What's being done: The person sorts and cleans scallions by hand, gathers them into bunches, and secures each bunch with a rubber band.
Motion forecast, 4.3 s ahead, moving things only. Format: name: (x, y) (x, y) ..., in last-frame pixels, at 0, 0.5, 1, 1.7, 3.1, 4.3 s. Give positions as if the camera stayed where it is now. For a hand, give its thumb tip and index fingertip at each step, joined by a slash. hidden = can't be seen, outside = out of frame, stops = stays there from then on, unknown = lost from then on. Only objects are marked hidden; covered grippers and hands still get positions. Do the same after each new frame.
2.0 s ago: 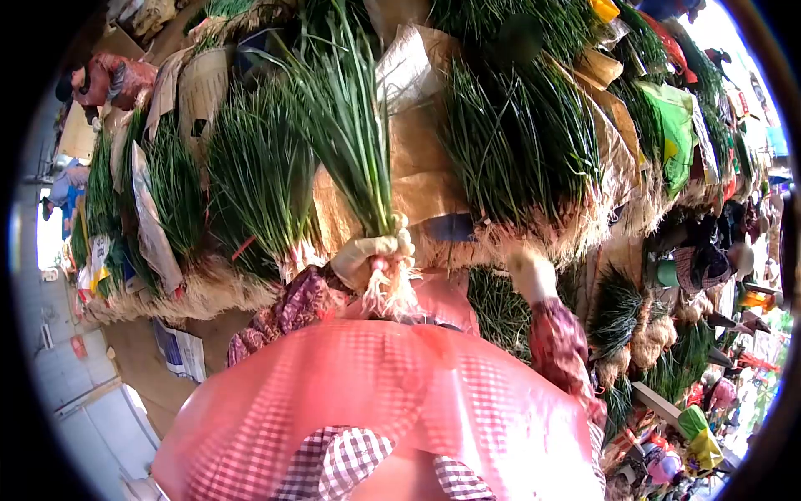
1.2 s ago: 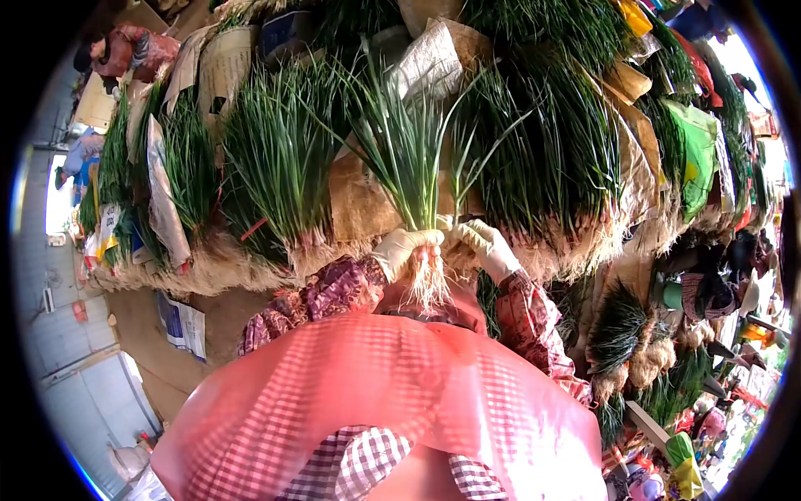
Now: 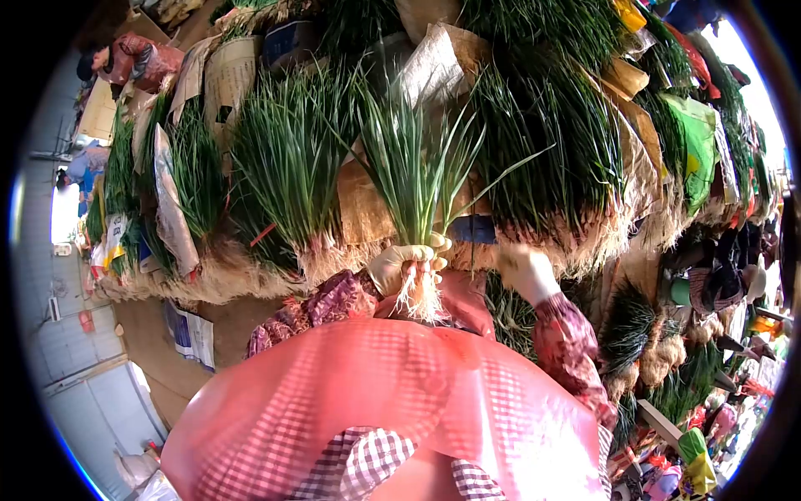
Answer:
bunch of scallions: (413, 200) (382, 126) (320, 171) (298, 183) stops
bunch of scallions: hidden hidden hidden hidden (480, 203) (471, 185)
left hand: (427, 255)/(439, 243) (386, 213)/(392, 205) (343, 213)/(348, 216) (476, 235)/(479, 228) (502, 249)/(510, 248) (470, 237)/(481, 235)
right hand: (497, 260)/(497, 253) (469, 203)/(460, 202) (501, 246)/(500, 235) (521, 212)/(524, 215) (524, 234)/(524, 235) (508, 214)/(517, 216)

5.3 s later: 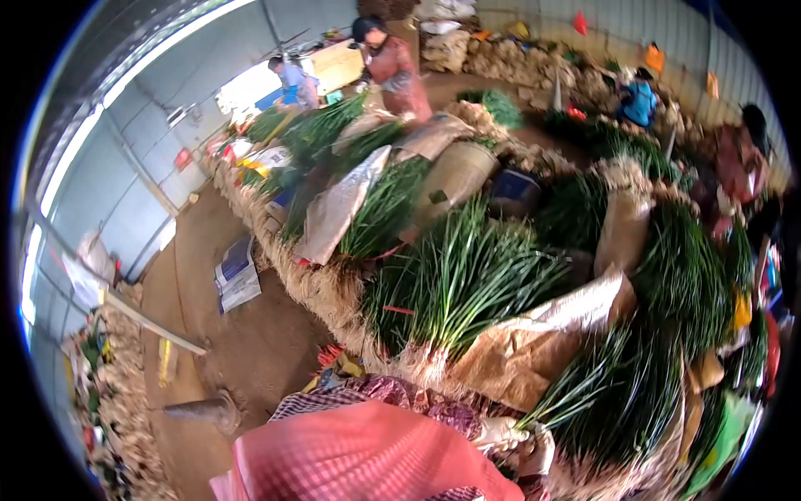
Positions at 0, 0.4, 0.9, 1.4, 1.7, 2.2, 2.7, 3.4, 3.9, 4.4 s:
bunch of scallions: (557, 401) (551, 401) (545, 385) (527, 391) (534, 392) (534, 383) (543, 395) (530, 368) (529, 389) (529, 389)
left hand: (526, 434)/(529, 434) (526, 429)/(530, 429) (524, 431)/(530, 431) (520, 419)/(522, 427) (527, 426)/(531, 429) (527, 410)/(526, 419) (521, 435)/(524, 436) (527, 398)/(534, 403) (521, 429)/(518, 433) (513, 418)/(514, 422)
right hand: (535, 432)/(531, 427) (530, 422)/(528, 425) (537, 433)/(535, 433) (546, 477)/(550, 479) (557, 421)/(556, 425) (510, 482)/(516, 490) (538, 420)/(534, 423) (550, 422)/(563, 419) (528, 418)/(521, 418) (522, 484)/(513, 487)

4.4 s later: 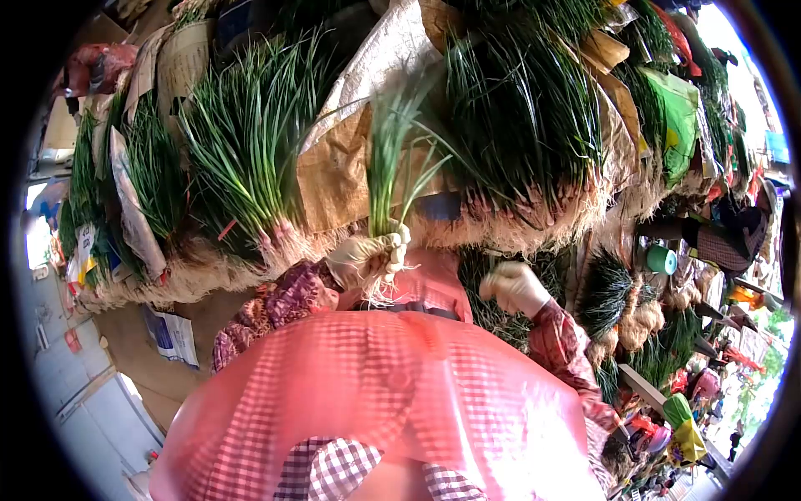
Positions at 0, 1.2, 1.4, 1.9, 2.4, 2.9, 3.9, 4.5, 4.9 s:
bunch of scallions: (383, 188) (409, 174) (418, 175) (429, 171) (381, 169) (410, 181) (429, 181) (391, 177) (397, 181)
left hand: (397, 236)/(404, 237) (422, 227)/(428, 237) (430, 246)/(433, 247) (421, 244)/(431, 245) (422, 226)/(432, 222) (450, 229)/(453, 236) (443, 227)/(446, 235) (422, 222)/(423, 220) (423, 228)/(428, 227)
right hand: (487, 279)/(483, 285) (436, 229)/(427, 216) (433, 228)/(446, 222) (498, 254)/(498, 262) (503, 181)/(510, 179) (453, 207)/(458, 215) (463, 204)/(462, 209) (448, 197)/(453, 199) (435, 200)/(429, 204)

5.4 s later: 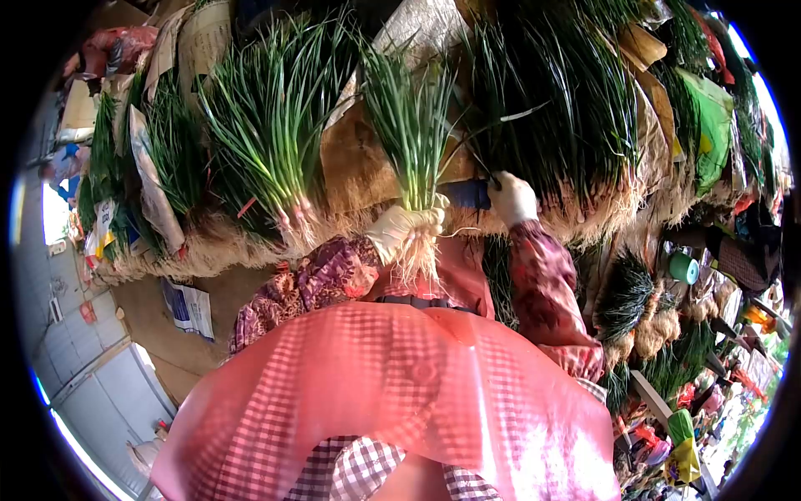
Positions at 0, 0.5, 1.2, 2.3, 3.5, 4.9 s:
bunch of scallions: (417, 163) (429, 169) (388, 150) (400, 168) (406, 158) (417, 162)
left hand: (436, 215)/(443, 207) (459, 215)/(462, 214) (419, 188)/(426, 184) (422, 223)/(433, 219) (436, 212)/(441, 206) (434, 217)/(443, 216)
right hand: (489, 182)/(498, 180) (463, 190)/(457, 197) (485, 177)/(495, 177) (448, 228)/(441, 219) (484, 189)/(479, 192) (496, 271)/(500, 269)

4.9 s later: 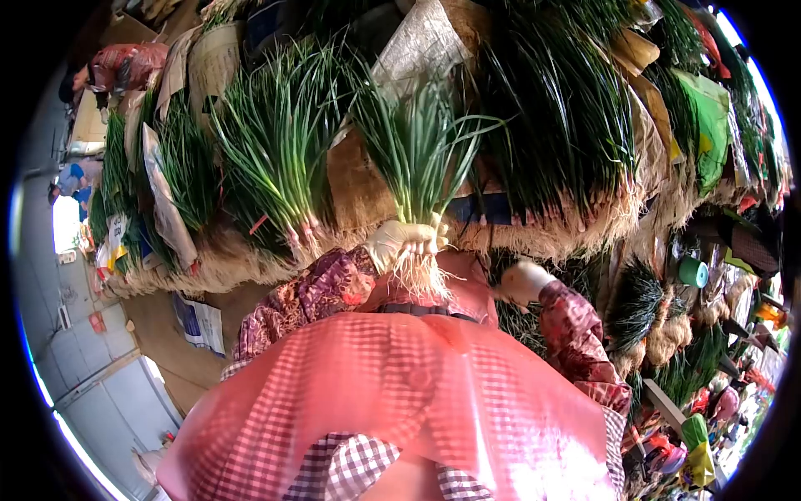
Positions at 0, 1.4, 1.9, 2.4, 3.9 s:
bunch of scallions: (417, 179) (427, 193) (415, 182) (420, 185) (397, 174)
left hand: (434, 231)/(443, 230) (434, 246)/(449, 243) (424, 243)/(445, 223) (441, 255)/(447, 255) (413, 225)/(421, 221)
right hand: (498, 283)/(502, 281) (463, 220)/(461, 221) (507, 268)/(509, 263) (430, 196)/(440, 174) (515, 284)/(520, 272)

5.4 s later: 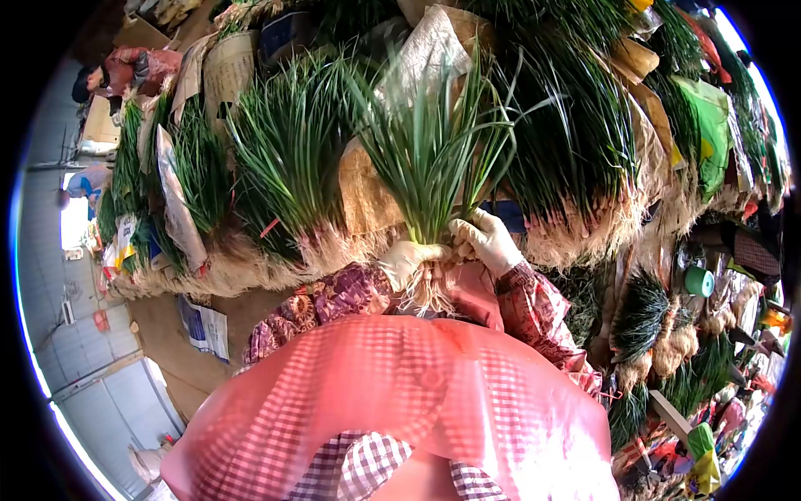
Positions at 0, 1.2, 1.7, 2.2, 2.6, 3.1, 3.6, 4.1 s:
bunch of scallions: (427, 194) (438, 191) (429, 193) (417, 196) (431, 187) (436, 192) (450, 190) (438, 192)
left hand: (447, 250)/(454, 249) (460, 239)/(463, 240) (439, 245)/(450, 243) (426, 251)/(444, 244) (450, 240)/(458, 226) (448, 248)/(461, 230) (463, 246)/(469, 248) (447, 250)/(467, 222)
right hand: (456, 224)/(455, 228) (465, 213)/(463, 220) (485, 226)/(480, 232) (504, 281)/(503, 283) (498, 197)/(499, 206) (513, 272)/(521, 276) (485, 222)/(484, 224) (520, 242)/(532, 238)

